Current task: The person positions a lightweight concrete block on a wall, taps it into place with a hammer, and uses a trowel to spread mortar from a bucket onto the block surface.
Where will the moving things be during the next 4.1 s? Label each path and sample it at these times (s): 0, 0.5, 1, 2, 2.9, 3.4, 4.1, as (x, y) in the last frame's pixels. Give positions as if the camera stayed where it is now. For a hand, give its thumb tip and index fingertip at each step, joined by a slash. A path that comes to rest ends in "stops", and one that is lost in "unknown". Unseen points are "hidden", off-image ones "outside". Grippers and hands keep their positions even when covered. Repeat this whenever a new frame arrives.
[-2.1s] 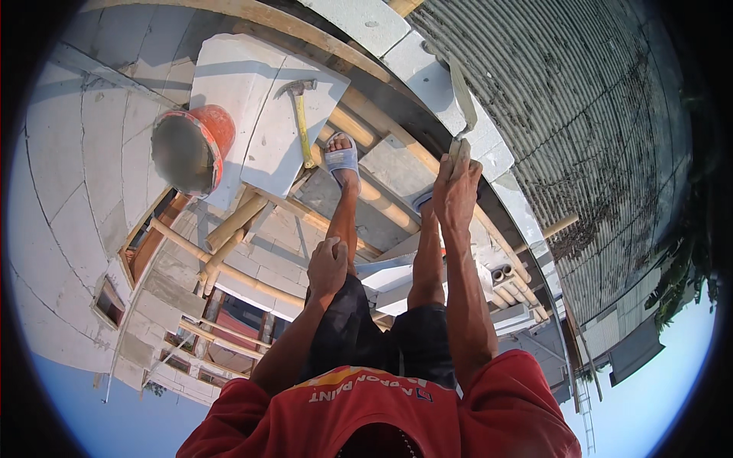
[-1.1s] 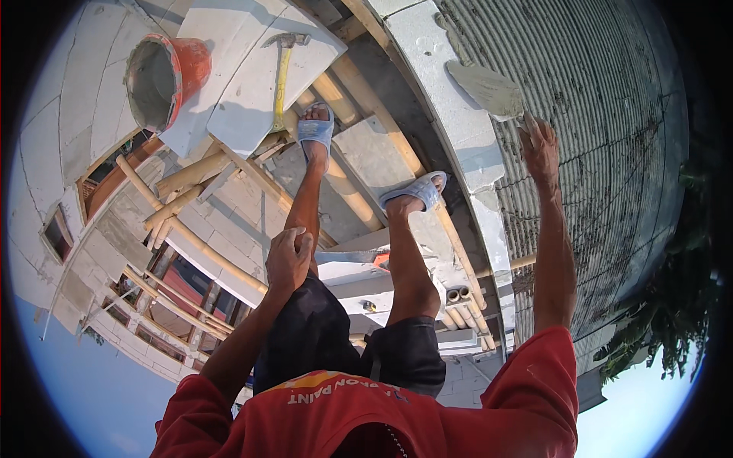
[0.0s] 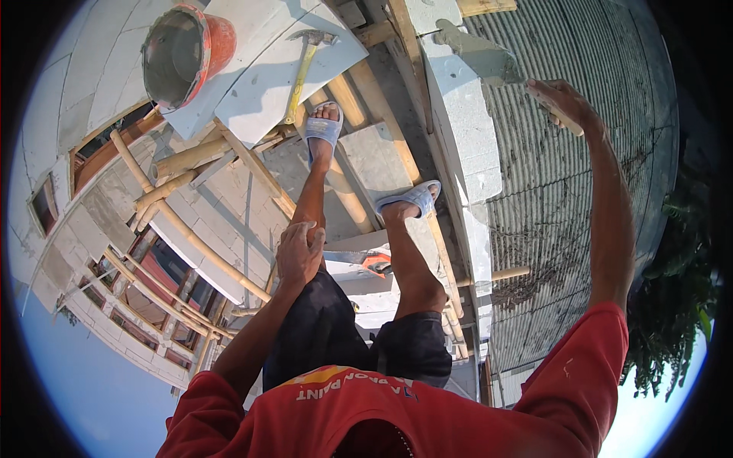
steel mortar trowel with wooden handle: (502, 69) (483, 68) (480, 83) (474, 89) (472, 33) outside (427, 9)
left hand: (320, 233)/(311, 225) (311, 229)/(301, 221) (308, 228)/(299, 220) (303, 225)/(295, 218) (301, 223)/(292, 216) (300, 220)/(291, 215) (292, 220)/(284, 213)
right hand: (528, 82)/(534, 98) (506, 85)/(506, 95) (507, 102)/(494, 124) (500, 113)/(491, 145) (483, 52)/(473, 84) outside/(464, 11) (450, 33)/(447, 41)

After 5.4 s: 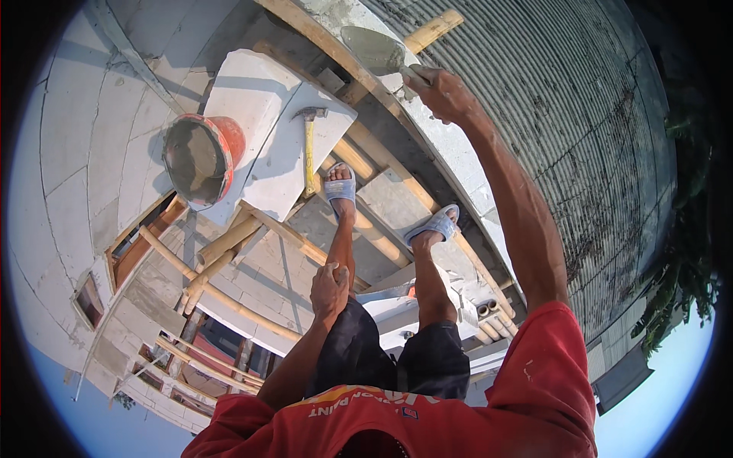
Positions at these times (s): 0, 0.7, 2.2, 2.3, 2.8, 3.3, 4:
steel mortar trowel with wooden handle: (385, 57) (355, 53) (459, 210) (451, 199) (455, 192) (456, 202) (466, 312)
left hand: (346, 270)/(336, 265) (339, 272)/(329, 267) (478, 180)/(441, 142) (480, 180)/(443, 139) (485, 182)/(445, 136) (479, 181)/(440, 137) (471, 176)/(437, 130)
right hand: (407, 72)/(413, 82) (379, 74)/(383, 65) (453, 232)/(441, 230) (445, 223)/(433, 219) (453, 221)/(440, 218) (453, 232)/(441, 230) (477, 333)/(474, 330)

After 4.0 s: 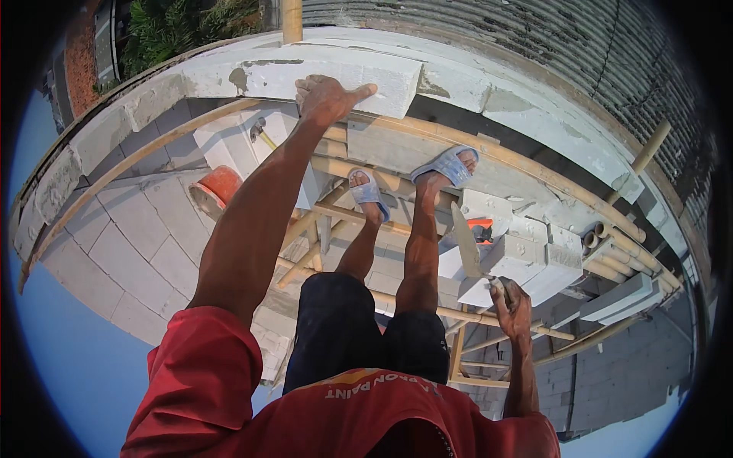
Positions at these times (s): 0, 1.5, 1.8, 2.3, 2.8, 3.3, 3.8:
steel mortar trowel with wooden handle: (472, 259) (283, 40) (333, 24) (285, 35) (432, 46) (402, 26) (406, 42)
left hand: (372, 89)/(311, 80) (357, 84)/(325, 76) (389, 85)/(332, 75) (371, 85)/(316, 76) (392, 90)/(328, 78) (381, 91)/(315, 82) (382, 91)/(316, 81)
right hand: (493, 289)/(498, 282) (275, 39)/(289, 40) (356, 21)/(370, 26) (308, 33)/(322, 35) (446, 39)/(458, 50) (425, 28)/(432, 29) (407, 42)/(419, 35)

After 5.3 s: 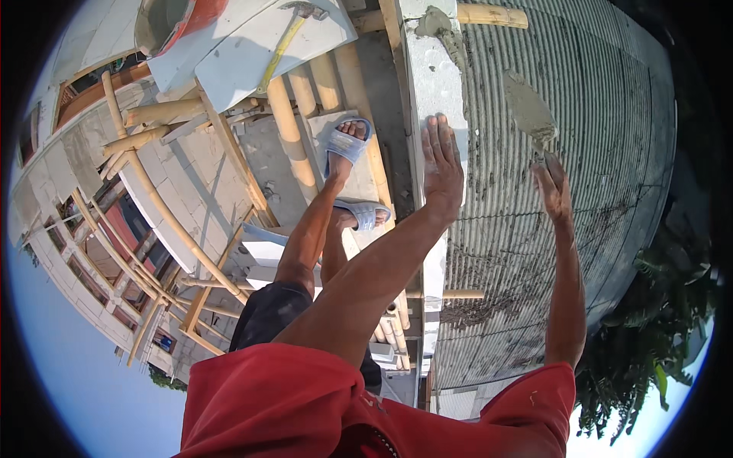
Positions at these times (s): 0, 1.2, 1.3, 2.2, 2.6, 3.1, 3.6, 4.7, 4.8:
steel mortar trowel with wooden handle: (536, 124) (499, 28) (504, 16) (539, 204) (422, 276) (365, 279) (358, 275) (396, 249) (402, 248)
left hand: (447, 163)/(448, 130) (458, 164)/(464, 129) (457, 165)/(464, 130) (322, 263)/(308, 245) (317, 318)/(294, 288) (306, 322)/(275, 280) (302, 311)/(273, 265) outside outside
right hand: (534, 159)/(538, 152) (505, 43)/(526, 53) (504, 34)/(526, 39) (538, 229)/(532, 254) (399, 327)/(406, 325) (349, 329)/(356, 318) (343, 323)/(345, 319) (369, 315)/(387, 294) (374, 317)/(392, 294)

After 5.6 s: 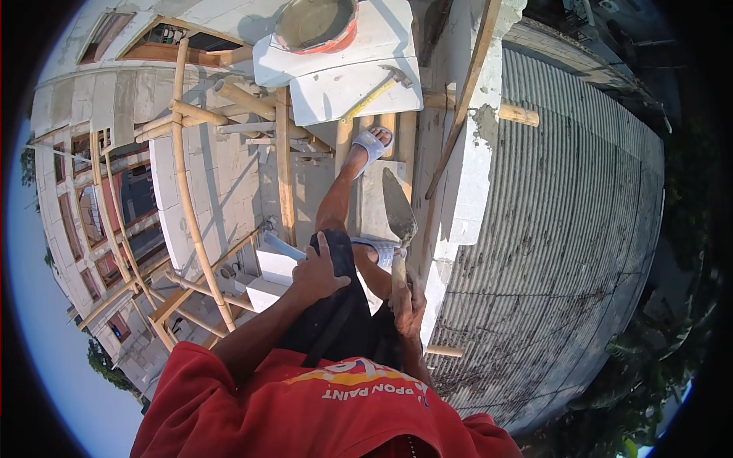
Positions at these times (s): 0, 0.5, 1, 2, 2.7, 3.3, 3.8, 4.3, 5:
steel mortar trowel with wooden handle: (401, 223) (322, 51) (316, 47) hidden hidden hidden hidden hidden hidden
claw hammer with yellow handle: (378, 93) (378, 93) (378, 93) (397, 187) (407, 182) (400, 176) (408, 180) (423, 171) (427, 181)
left hand: (349, 281)/(320, 235) (339, 257)/(315, 212) (334, 250)/(309, 205) (479, 202)/(449, 179) stops
right hand: (397, 289)/(402, 275) (324, 79)/(329, 49) (367, 122)/(370, 132) (391, 220)/(399, 217) (409, 208)/(413, 204) (400, 200)/(407, 197) (415, 203)/(423, 196) (432, 193)/(443, 189) (420, 203)/(430, 200)

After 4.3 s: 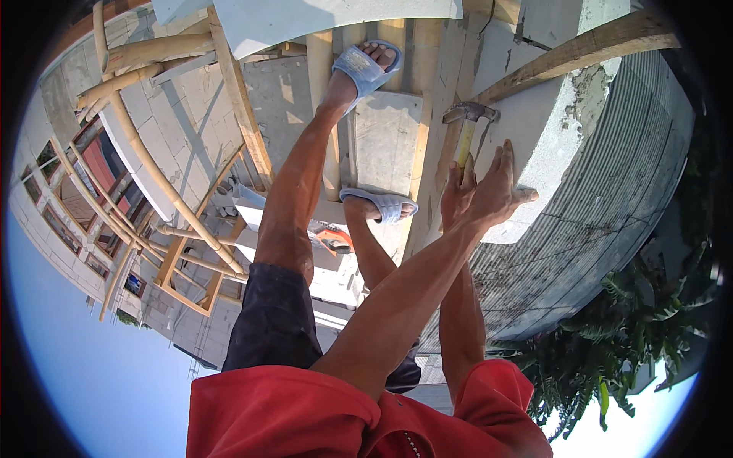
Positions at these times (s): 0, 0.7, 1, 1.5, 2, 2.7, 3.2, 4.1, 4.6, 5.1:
claw hammer with yellow handle: (465, 139) (479, 155) (419, 210) (451, 243) (460, 224) (457, 217) (436, 262) (449, 231) (451, 231) (454, 305)
left hand: (536, 196)/(500, 144) (538, 197)/(506, 139) (528, 192)/(495, 130) (521, 182)/(489, 115) (485, 147)/(438, 77) (481, 140)/(436, 78) (491, 133)/(444, 75) (526, 177)/(493, 132) (535, 188)/(506, 144) (530, 177)/(495, 120)
right hand: (472, 165)/(487, 153) (449, 167)/(464, 159) (389, 224)/(393, 211) (419, 226)/(426, 215) (441, 211)/(446, 203) (435, 205)/(444, 197) (408, 234)/(417, 223) (444, 216)/(447, 211) (440, 211)/(442, 208) (410, 285)/(409, 292)

